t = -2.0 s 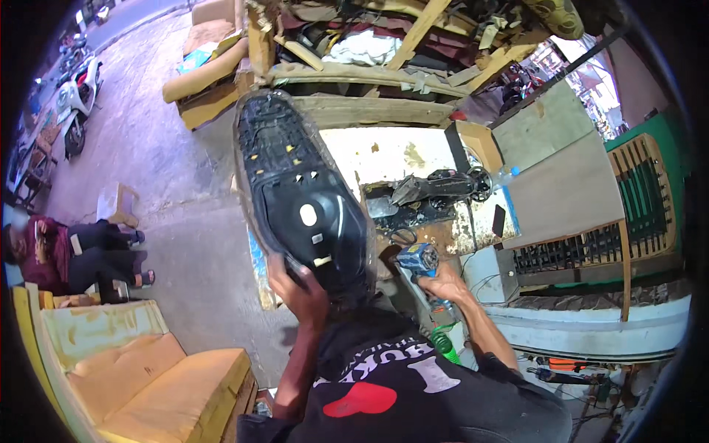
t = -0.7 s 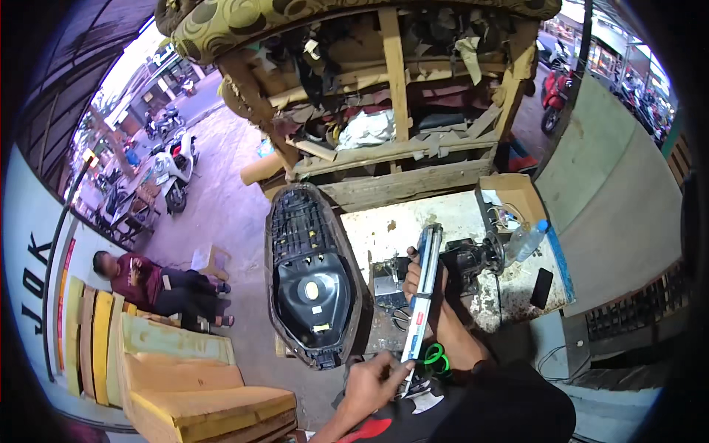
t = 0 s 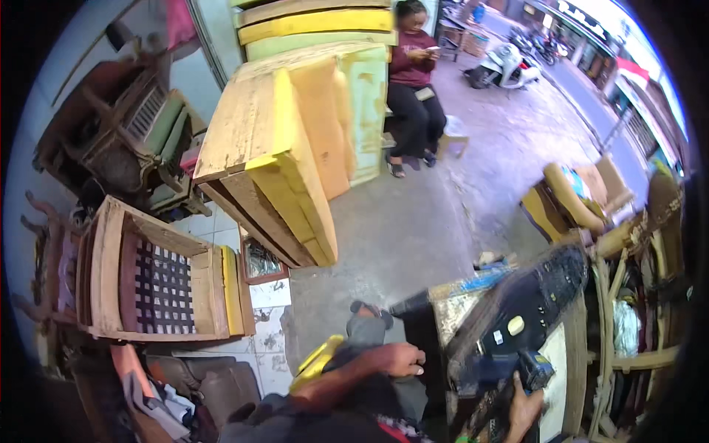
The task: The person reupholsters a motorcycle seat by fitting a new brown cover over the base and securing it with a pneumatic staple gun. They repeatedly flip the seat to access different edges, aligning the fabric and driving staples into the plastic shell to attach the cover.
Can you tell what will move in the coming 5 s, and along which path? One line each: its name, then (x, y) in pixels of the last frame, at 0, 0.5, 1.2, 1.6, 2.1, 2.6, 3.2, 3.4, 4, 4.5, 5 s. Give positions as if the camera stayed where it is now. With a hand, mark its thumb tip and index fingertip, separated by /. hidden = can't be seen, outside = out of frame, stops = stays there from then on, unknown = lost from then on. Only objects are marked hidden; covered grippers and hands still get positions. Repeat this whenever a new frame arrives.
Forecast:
blue pneumatic staple gun: (523, 374) hidden hidden hidden outside (419, 431) (423, 431) outside (479, 422) (486, 408) (486, 405)
strip of silver staples: hidden hidden hidden (294, 279) (415, 421) (418, 442) hidden hidden hidden hidden hidden
left hand: (417, 370)/(419, 360) (287, 281)/(284, 283) (268, 270)/(267, 271) (298, 289)/(298, 289) (397, 410)/(419, 409) (415, 439)/(425, 439) (408, 428)/(433, 419) (388, 426)/(422, 415) (480, 333)/(482, 302) stops
right hand: (515, 377)/(529, 373) (454, 271)/(469, 264) (406, 224)/(415, 221) (460, 310)/(465, 314) outside outside outside outside (463, 429)/(478, 422) (478, 415)/(480, 425) (480, 416)/(479, 423)

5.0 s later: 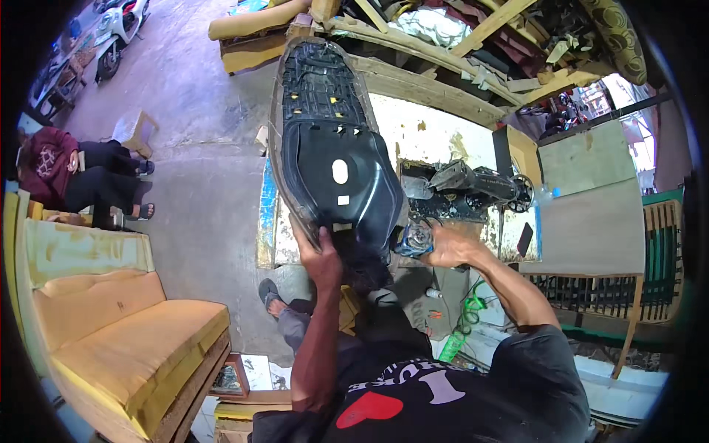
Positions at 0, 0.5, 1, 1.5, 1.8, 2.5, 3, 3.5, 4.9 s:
blue pneumatic staple gun: (420, 241) (413, 244) (414, 254) (409, 258) (440, 242) (420, 196) (425, 210) (421, 212) (425, 221)
left hand: (321, 229)/(291, 214) (323, 231)/(291, 216) (324, 230)/(294, 215) (327, 230)/(295, 215) (302, 227)/(275, 212) (313, 233)/(287, 218) (320, 225)/(290, 208) (319, 228)/(287, 211) (328, 230)/(296, 212)
right hand: (429, 256)/(438, 252) (426, 258)/(435, 255) (423, 264)/(427, 260) (415, 269)/(422, 263) (439, 256)/(438, 248) (424, 202)/(434, 203) (430, 223)/(440, 212) (430, 222)/(434, 217) (426, 233)/(425, 223)

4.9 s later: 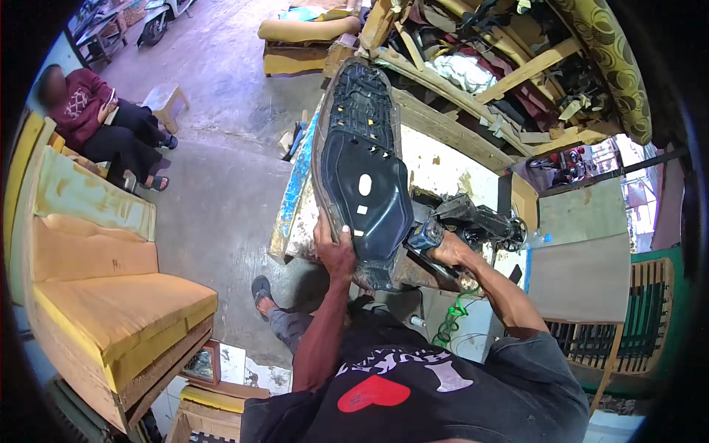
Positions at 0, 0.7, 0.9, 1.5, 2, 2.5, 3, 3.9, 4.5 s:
motorcycle seat with black base and brown cover: (361, 172) (363, 171) (363, 171) (363, 168) (383, 181) (381, 181) (384, 180) (377, 174) (354, 174)
blue pneumatic staple gun: (428, 241) (435, 271) (434, 287) (390, 308) (426, 326) (416, 328) (413, 318) (472, 314) (374, 291)
left hand: (343, 230)/(318, 209) (316, 232)/(309, 219) (304, 255)/(306, 247) (346, 227)/(336, 217) (390, 267)/(383, 263) (390, 274)/(391, 279) (395, 274)/(392, 273) (362, 253)/(366, 259) (285, 230)/(293, 235)
right hand: (427, 252)/(427, 244) (432, 282)/(435, 271) (432, 296)/(434, 297) (381, 313)/(381, 312) (414, 324)/(412, 329) (405, 328)/(402, 332) (401, 316)/(400, 330) (450, 323)/(457, 327) (375, 308)/(369, 297)

